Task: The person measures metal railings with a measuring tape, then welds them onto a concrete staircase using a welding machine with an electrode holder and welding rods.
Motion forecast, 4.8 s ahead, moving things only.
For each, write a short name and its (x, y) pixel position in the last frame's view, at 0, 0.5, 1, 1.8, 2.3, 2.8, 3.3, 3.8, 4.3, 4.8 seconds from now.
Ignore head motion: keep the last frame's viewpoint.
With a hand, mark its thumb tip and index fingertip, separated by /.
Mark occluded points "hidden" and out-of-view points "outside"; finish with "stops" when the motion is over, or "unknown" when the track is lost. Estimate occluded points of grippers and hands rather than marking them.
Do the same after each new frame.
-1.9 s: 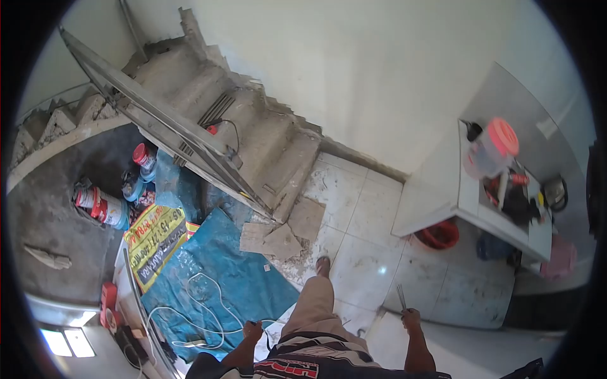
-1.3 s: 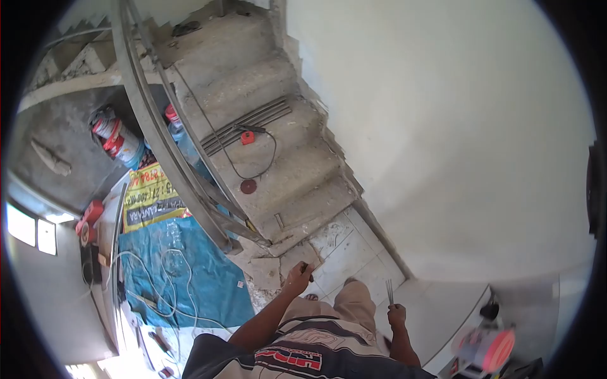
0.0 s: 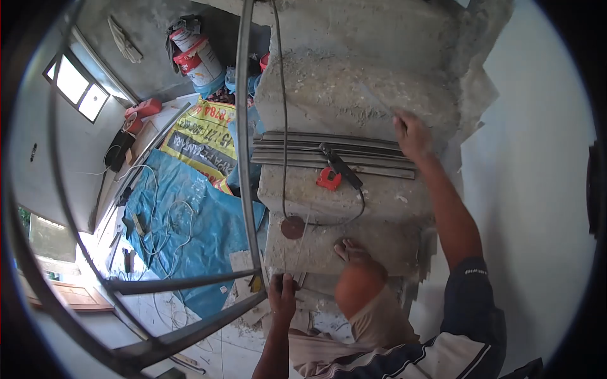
black electrode holder: (340, 167) (340, 167) (334, 159) (363, 150) (252, 174) (252, 186) (267, 189) (256, 180) (260, 165) (272, 186)
bundle of welding rods: (377, 100) (327, 90) stops
single welding rod: hidden (314, 106) (318, 67) (266, 169) (205, 243) (147, 327) (140, 324) (216, 341) (68, 325) (80, 303)
left hand: (287, 275)/(291, 280) (303, 128)/(306, 133) (319, 74)/(312, 78) (240, 141)/(242, 139) (209, 342)/(205, 342) (175, 346)/(166, 346) (165, 340)/(156, 341) (176, 350)/(160, 347) unknown
right hand: (396, 118)/(395, 110) (354, 132)/(356, 125) (334, 165)/(341, 155) (360, 154)/(363, 142) (256, 215)/(263, 123) (267, 217)/(248, 163) (286, 227)/(261, 167) (273, 210)/(249, 163) (273, 190)/(254, 153) (296, 220)/(264, 159)

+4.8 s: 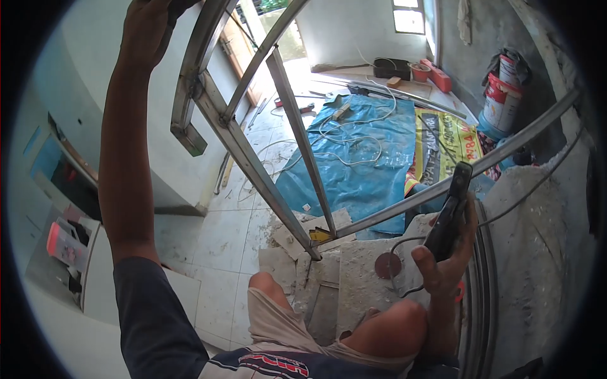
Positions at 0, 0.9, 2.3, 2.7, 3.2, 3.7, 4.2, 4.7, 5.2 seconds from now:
black electrode holder: (450, 212) (431, 216) (416, 169) (412, 177) (419, 183) (423, 213) (419, 213) (441, 214) (432, 220)
single welding rod: (241, 29) hidden (235, 42) (233, 44) (230, 47) (239, 60) (244, 59) (239, 69) (242, 63)
left hand: outside outside outside (144, 15)/(148, 14) (301, 84)/(243, 73) (303, 96)/(246, 89) (303, 94)/(243, 88) (303, 96)/(219, 87) (301, 94)/(236, 88)
right hand: (418, 254)/(471, 194) (410, 256)/(440, 195) (387, 195)/(436, 153) (376, 200)/(437, 163) (377, 219)/(438, 167) (391, 248)/(435, 196) (387, 250)/(431, 197) (420, 242)/(450, 201) (404, 254)/(446, 202)

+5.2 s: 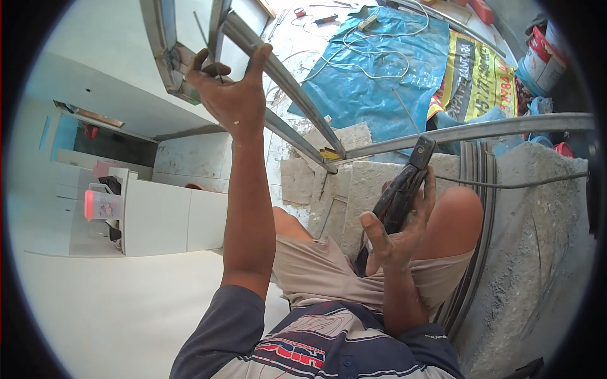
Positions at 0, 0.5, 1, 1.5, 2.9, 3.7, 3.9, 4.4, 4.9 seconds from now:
black electrode holder: (403, 188) (394, 183) (334, 135) (299, 99) (291, 92) (286, 90) stops
single welding rod: (203, 35) (213, 48) (206, 34) stops
left hand: (270, 50)/(206, 56) (272, 49)/(208, 54) (272, 48)/(210, 54) (266, 47)/(211, 54) (261, 53)/(209, 55) stops
right hand: (360, 217)/(429, 168) (353, 210)/(420, 169) (274, 200)/(366, 116) (244, 168)/(327, 77) (241, 160)/(313, 76) (238, 157)/(309, 74) (239, 160)/(309, 75) (239, 158)/(313, 75) (237, 158)/(306, 75)

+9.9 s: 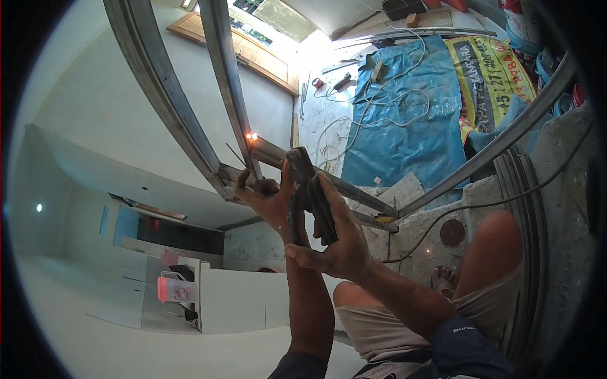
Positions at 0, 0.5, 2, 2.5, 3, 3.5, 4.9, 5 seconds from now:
black electrode holder: (310, 195) (307, 196) (306, 195) (344, 195) (365, 205) (390, 210) (437, 230) (435, 230)
single welding rod: (236, 156) (237, 156) (237, 155) (239, 156) (241, 157) (250, 165) hidden hidden
left hand: (288, 164)/(249, 173) (285, 167)/(252, 173) (286, 167)/(250, 172) (293, 161)/(251, 171) (292, 159)/(249, 170) (294, 163)/(250, 175) (290, 200)/(294, 199) (277, 205)/(279, 201)
right hand: (290, 256)/(325, 176) (288, 256)/(321, 177) (287, 254)/(321, 176) (316, 244)/(362, 174) (337, 240)/(384, 181) (362, 245)/(410, 185) (416, 264)/(458, 205) (413, 264)/(454, 206)

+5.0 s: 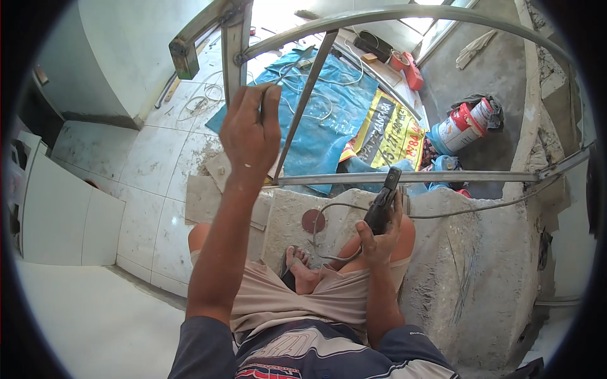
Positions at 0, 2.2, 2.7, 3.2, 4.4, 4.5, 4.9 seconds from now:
black electrode holder: (382, 202) (379, 164) (355, 119) (349, 113) hidden hidden (347, 112)
left hand: (277, 92)/(271, 90) (474, 22)/(462, 18) (468, 20)/(460, 10) (467, 20)/(459, 9) (457, 13)/(453, 10) (456, 11)/(454, 12) (461, 17)/(454, 12)
right hand: (357, 223)/(397, 192) (332, 207)/(401, 142) (321, 168)/(389, 108) (321, 162)/(383, 107) (321, 169)/(361, 119) (317, 166)/(363, 109) (324, 164)/(379, 105)

